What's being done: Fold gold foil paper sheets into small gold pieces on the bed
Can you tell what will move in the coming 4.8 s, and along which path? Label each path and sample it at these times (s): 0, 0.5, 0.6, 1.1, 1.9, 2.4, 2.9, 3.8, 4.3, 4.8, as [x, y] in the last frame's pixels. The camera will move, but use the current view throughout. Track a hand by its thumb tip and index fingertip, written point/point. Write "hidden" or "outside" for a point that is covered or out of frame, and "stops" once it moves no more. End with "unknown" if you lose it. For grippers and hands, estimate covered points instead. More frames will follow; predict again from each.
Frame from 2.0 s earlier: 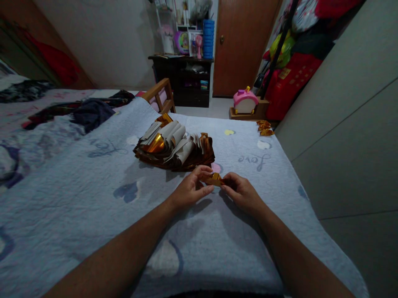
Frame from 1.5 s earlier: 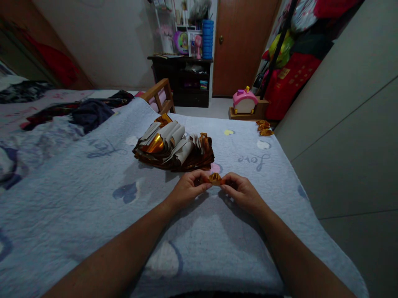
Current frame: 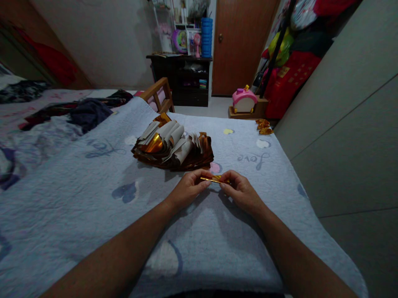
left hand: [213, 183]/[214, 177] [213, 184]/[215, 180] [212, 183]/[214, 180] [209, 182]/[214, 181] [208, 181]/[212, 174] [210, 181]/[210, 169] [208, 179]/[212, 176] [207, 180]/[212, 178] [211, 177]/[207, 164] [205, 179]/[206, 177]

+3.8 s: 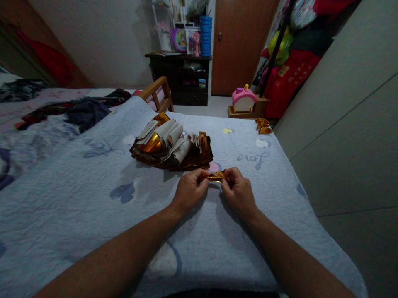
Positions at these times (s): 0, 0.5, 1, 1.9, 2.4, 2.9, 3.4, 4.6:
small folded gold foil paper: [215, 177] [214, 172] [215, 175] [215, 185] [213, 185] [214, 188] [213, 188] [214, 183]
left hand: [206, 180]/[211, 178] [210, 177]/[206, 163] [204, 179]/[205, 177] [208, 187]/[214, 186] [207, 186]/[211, 189] [209, 189]/[213, 189] [209, 190]/[211, 193] [208, 183]/[211, 178]
right hand: [225, 180]/[225, 179] [223, 179]/[222, 179] [227, 184]/[224, 182] [225, 187]/[219, 188] [224, 188]/[219, 190] [221, 191]/[220, 190] [221, 193]/[217, 193] [221, 184]/[220, 184]

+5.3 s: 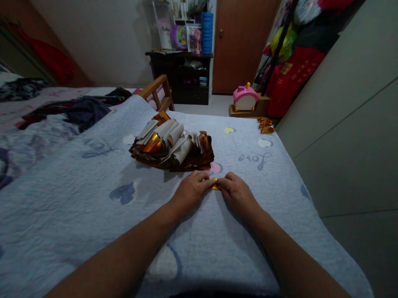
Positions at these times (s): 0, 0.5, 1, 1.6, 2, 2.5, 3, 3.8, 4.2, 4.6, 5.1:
left hand: [210, 185]/[218, 182] [211, 192]/[216, 187] [219, 208]/[215, 187] [209, 200]/[203, 190] [213, 184]/[204, 181] [211, 182]/[210, 183] [214, 181]/[214, 192] [213, 181]/[215, 175] [213, 181]/[216, 178] [208, 182]/[213, 177] [206, 183]/[214, 178]
right hand: [219, 185]/[213, 185] [219, 184]/[218, 181] [218, 182]/[221, 177] [228, 186]/[223, 172] [229, 186]/[223, 174] [226, 187]/[222, 181] [223, 187]/[221, 193] [222, 185]/[219, 182] [222, 185]/[219, 183] [224, 185]/[220, 184] [226, 185]/[223, 185]

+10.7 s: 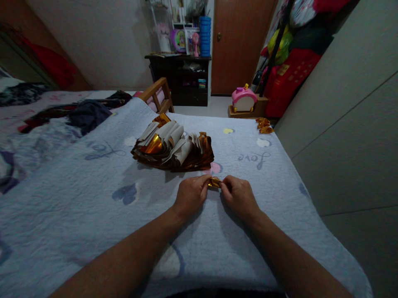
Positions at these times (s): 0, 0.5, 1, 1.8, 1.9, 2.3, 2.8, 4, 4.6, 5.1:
left hand: [207, 183]/[213, 178] [208, 182]/[213, 178] [207, 182]/[212, 176] [211, 180]/[216, 179] [210, 180]/[216, 177] [213, 182]/[217, 184] [213, 182]/[219, 183] [214, 184]/[219, 178] [217, 186]/[223, 179] [215, 181]/[222, 181]

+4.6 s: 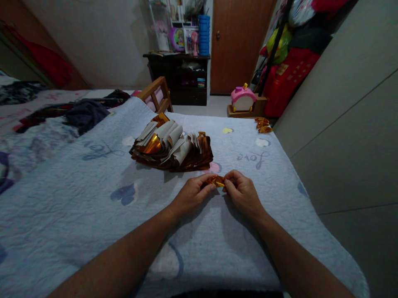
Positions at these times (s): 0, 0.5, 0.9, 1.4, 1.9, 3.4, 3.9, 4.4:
small folded gold foil paper: [219, 181] [218, 182] [217, 181] [216, 180] [216, 179] [210, 182] [213, 186] [215, 188]
left hand: [216, 186]/[222, 179] [214, 182]/[221, 181] [213, 178]/[220, 179] [213, 178]/[220, 178] [211, 178]/[216, 174] [213, 189]/[216, 179] [212, 194]/[219, 183] [213, 193]/[220, 183]
right hand: [226, 181]/[223, 184] [225, 183]/[224, 183] [224, 181]/[223, 182] [224, 179]/[224, 184] [223, 181]/[224, 183] [220, 186]/[221, 184] [222, 185]/[222, 183] [223, 189]/[224, 189]

